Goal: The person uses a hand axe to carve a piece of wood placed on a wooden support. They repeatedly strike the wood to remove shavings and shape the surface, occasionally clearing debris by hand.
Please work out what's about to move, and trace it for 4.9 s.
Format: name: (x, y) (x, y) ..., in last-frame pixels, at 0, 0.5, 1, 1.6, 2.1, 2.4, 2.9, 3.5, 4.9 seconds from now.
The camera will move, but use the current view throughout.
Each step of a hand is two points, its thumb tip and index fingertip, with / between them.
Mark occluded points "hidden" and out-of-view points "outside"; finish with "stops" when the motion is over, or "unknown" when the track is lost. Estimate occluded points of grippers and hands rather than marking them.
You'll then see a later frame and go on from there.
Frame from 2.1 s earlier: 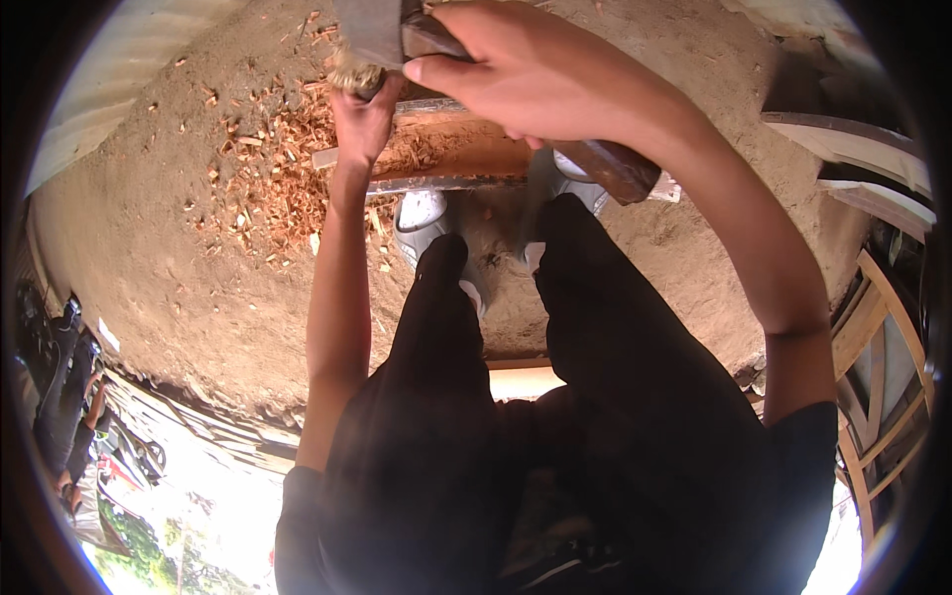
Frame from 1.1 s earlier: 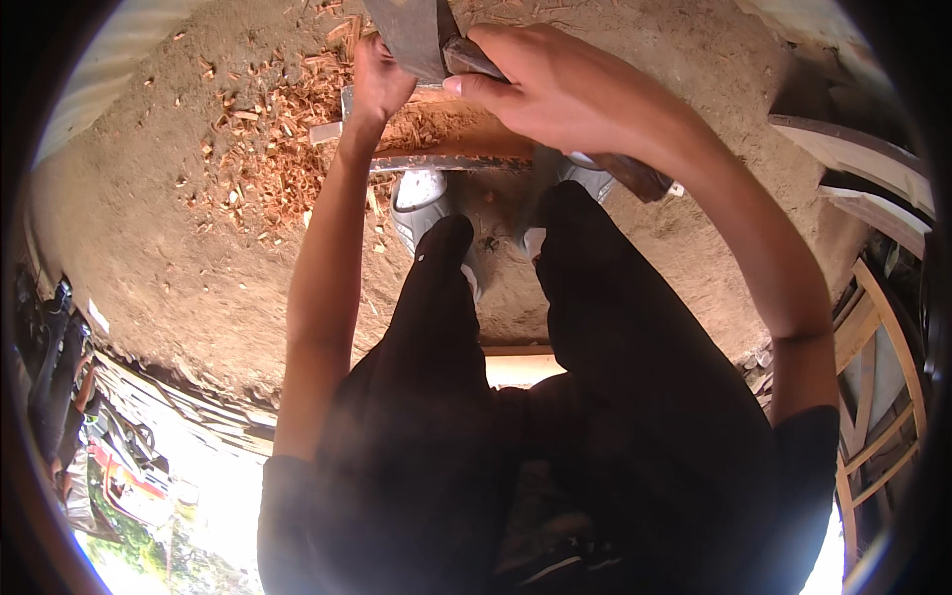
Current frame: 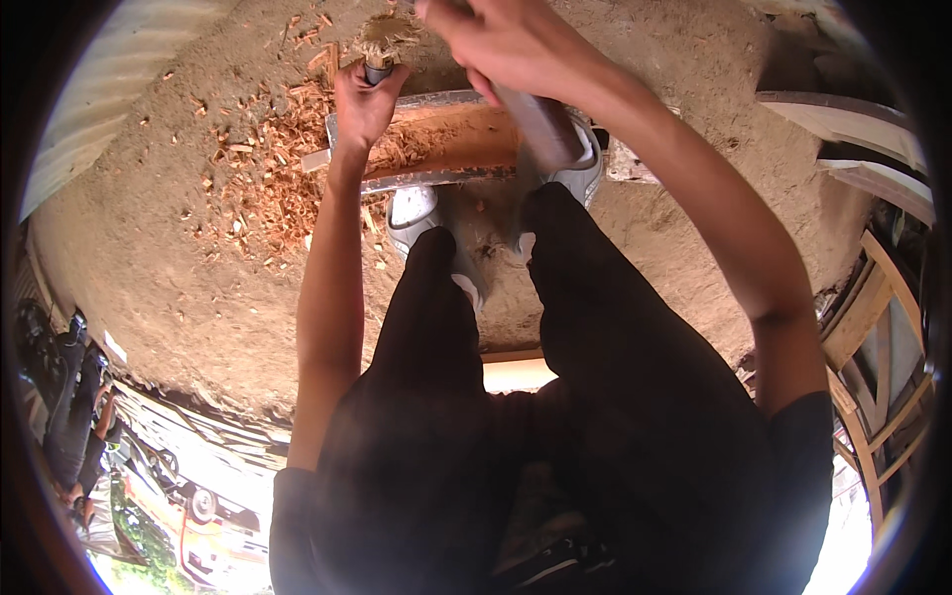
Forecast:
hand axe with wooden handle: (528, 112) (521, 41) (508, 37) (436, 37) (489, 57) (513, 48) (501, 36) (628, 103) (700, 138)
chisel with frayed wooden handle: (378, 70) (364, 65) (354, 65) (356, 72) (345, 98) (334, 100) (398, 110) (542, 175) (558, 114)
left hand: (400, 69)/(388, 94) (384, 63)/(378, 90) (378, 61)/(376, 86) (380, 66)/(375, 93) (375, 83)/(371, 106) (357, 76)/(357, 104) (435, 104)/(434, 84) (538, 179)/(556, 141) (589, 122)/(585, 100)
right hand: (419, 13)/(445, 30) outside/(420, 7) outside (392, 18)/(411, 29) (388, 11)/(408, 18) outside/(409, 8) (466, 37)/(488, 62) (614, 104)/(608, 119) (694, 143)/(675, 166)

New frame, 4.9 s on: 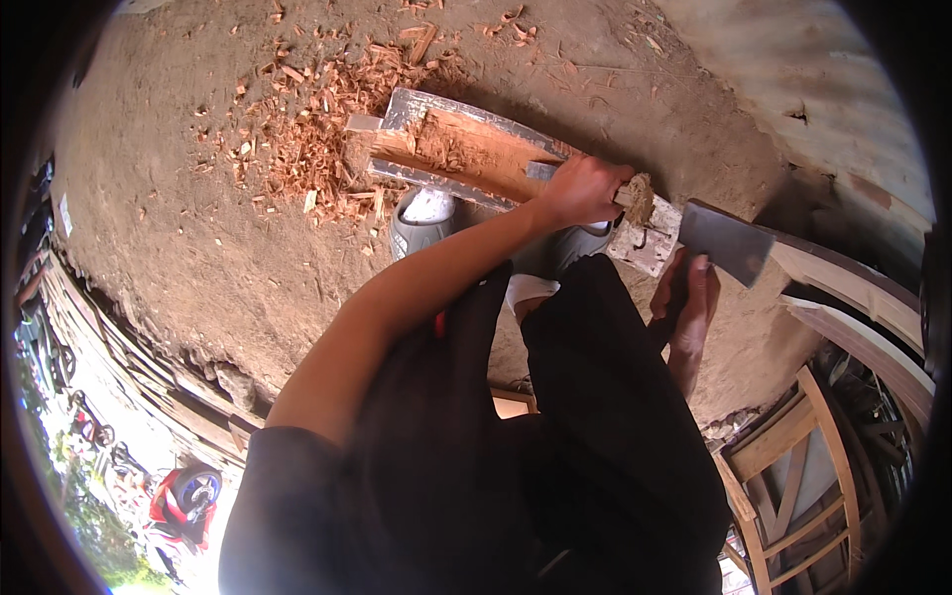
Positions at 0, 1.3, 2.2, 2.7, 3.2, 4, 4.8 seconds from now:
hand axe with wooden handle: (705, 253) (703, 253) (689, 251) (689, 241) (674, 245) (691, 246) (696, 251)
right hand: (700, 255)/(675, 267) (692, 240)/(657, 259) (682, 242)/(652, 265) (683, 240)/(662, 261) (671, 240)/(649, 261) (679, 243)/(658, 264) (666, 241)/(650, 260)

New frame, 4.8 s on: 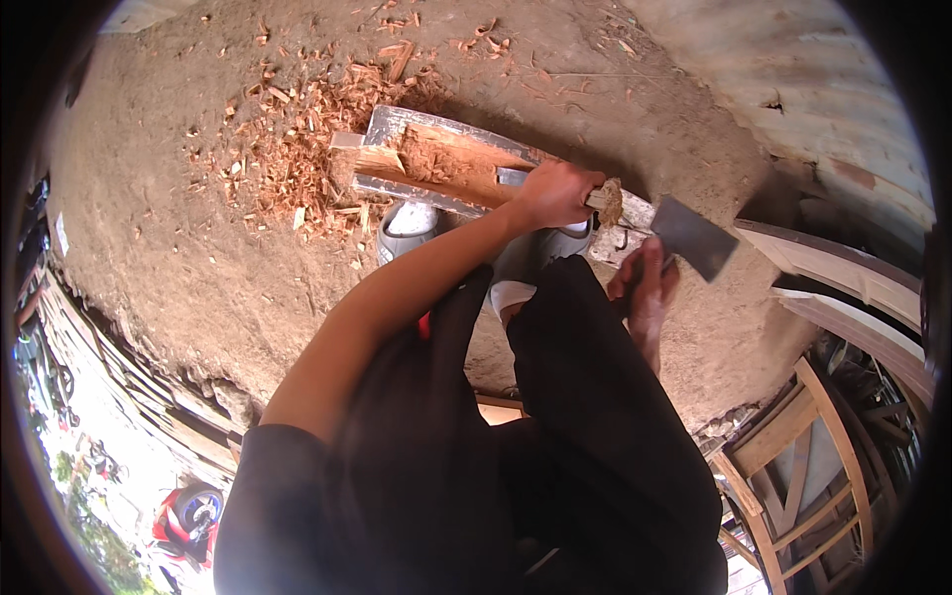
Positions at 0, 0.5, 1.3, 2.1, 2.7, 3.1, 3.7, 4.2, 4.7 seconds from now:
hand axe with wooden handle: (675, 245) (640, 232) (644, 233) (666, 257) (665, 253) (666, 246) (635, 241) (653, 254) (638, 238)
chisel with frayed wooden handle: (562, 190) (547, 188) (546, 184) (547, 187) (541, 183) (543, 189) stops
left hand: (586, 204)/(589, 191) (577, 204)/(577, 189) (571, 198)/(574, 182) (573, 204)/(577, 187) (567, 207)/(568, 190) (569, 208)/(573, 191) (571, 212)/(574, 195) (571, 207)/(577, 189) (569, 206)/(576, 188)
right hand: (644, 237)/(631, 258) (619, 237)/(616, 257) (625, 235)/(614, 259) (619, 245)/(621, 251) (621, 249)/(625, 253) (627, 244)/(629, 252) (610, 243)/(617, 251) (614, 243)/(612, 253) (618, 235)/(612, 256)

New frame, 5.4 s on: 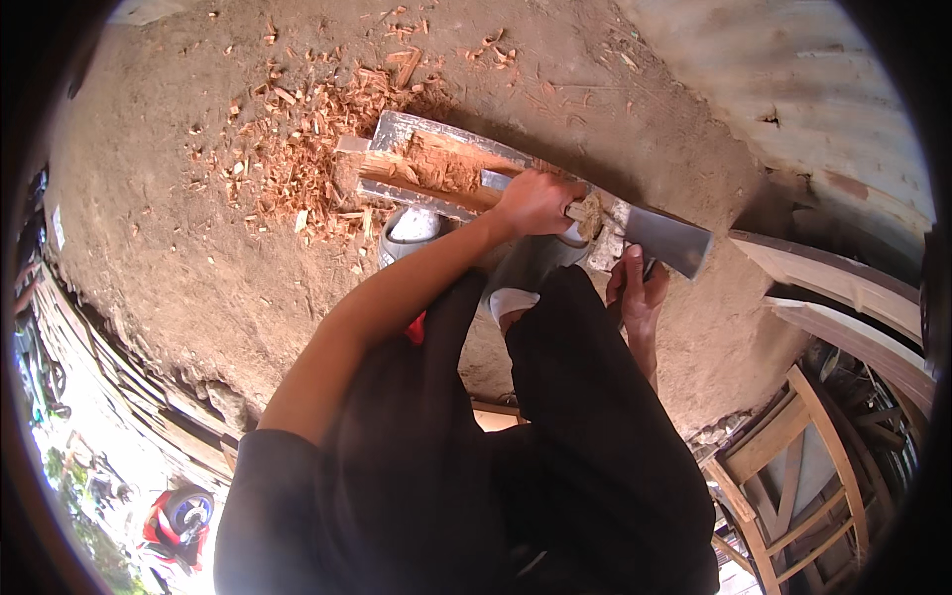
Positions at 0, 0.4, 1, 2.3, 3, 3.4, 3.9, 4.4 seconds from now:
hand axe with wooden handle: (654, 251) (666, 261) (649, 245) (655, 251) (629, 243) (632, 237) (657, 250) (631, 237)
right hand: (632, 246)/(621, 266) (628, 249)/(618, 269) (631, 244)/(623, 261) (628, 241)/(608, 265) (615, 233)/(601, 260) (624, 233)/(609, 257) (632, 232)/(608, 256) (619, 233)/(608, 258)

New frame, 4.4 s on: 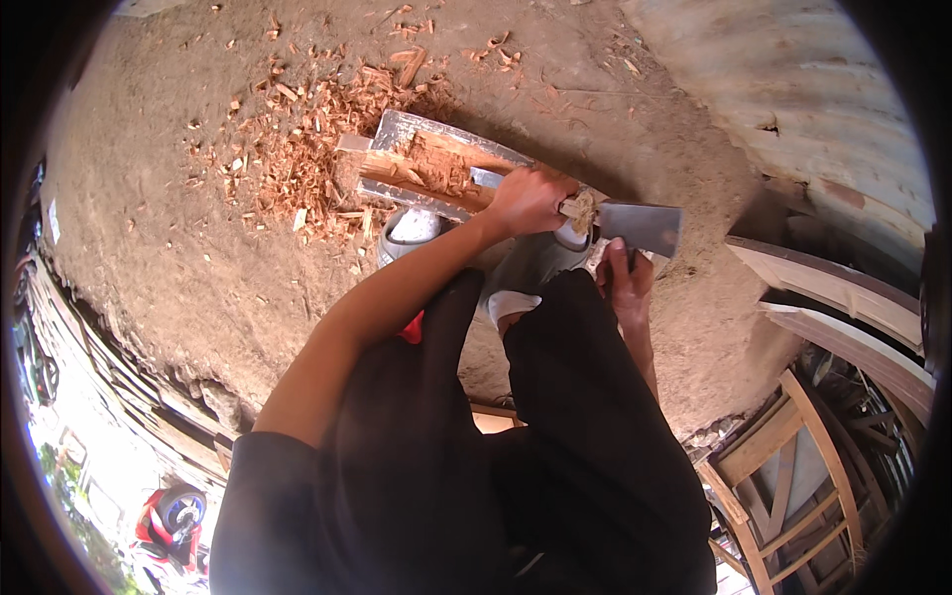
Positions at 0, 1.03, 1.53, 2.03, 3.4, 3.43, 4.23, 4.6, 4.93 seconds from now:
hand axe with wooden handle: (632, 241) (651, 243) (636, 240) (617, 241) (655, 238) (659, 243) (622, 221) stops

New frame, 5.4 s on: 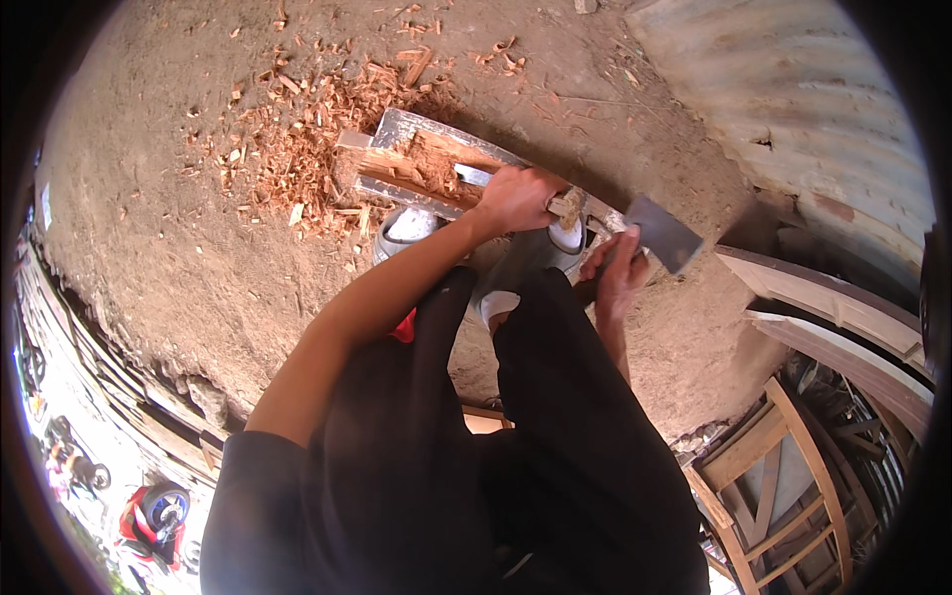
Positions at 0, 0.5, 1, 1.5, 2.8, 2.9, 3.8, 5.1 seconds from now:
hand axe with wooden handle: (650, 242) (606, 241) (600, 239) (613, 233) (608, 232) (606, 224) (642, 222) (596, 228)
chisel with frayed wooden handle: (522, 192) (519, 193) (514, 191) (513, 189) (513, 187) (512, 187) (510, 182) (500, 179)
left hand: (556, 212)/(558, 195) (557, 212)/(558, 194) (551, 210)/(557, 188) (546, 209)/(558, 185) (541, 206)/(556, 184) (537, 206)/(551, 184) (537, 198)/(540, 182) (528, 197)/(535, 177)
right hand: (620, 227)/(600, 249) (589, 237)/(584, 246) (574, 248)/(581, 252) (619, 235)/(591, 246) (593, 231)/(583, 246) (599, 229)/(587, 244) (632, 218)/(612, 228) (585, 230)/(576, 252)

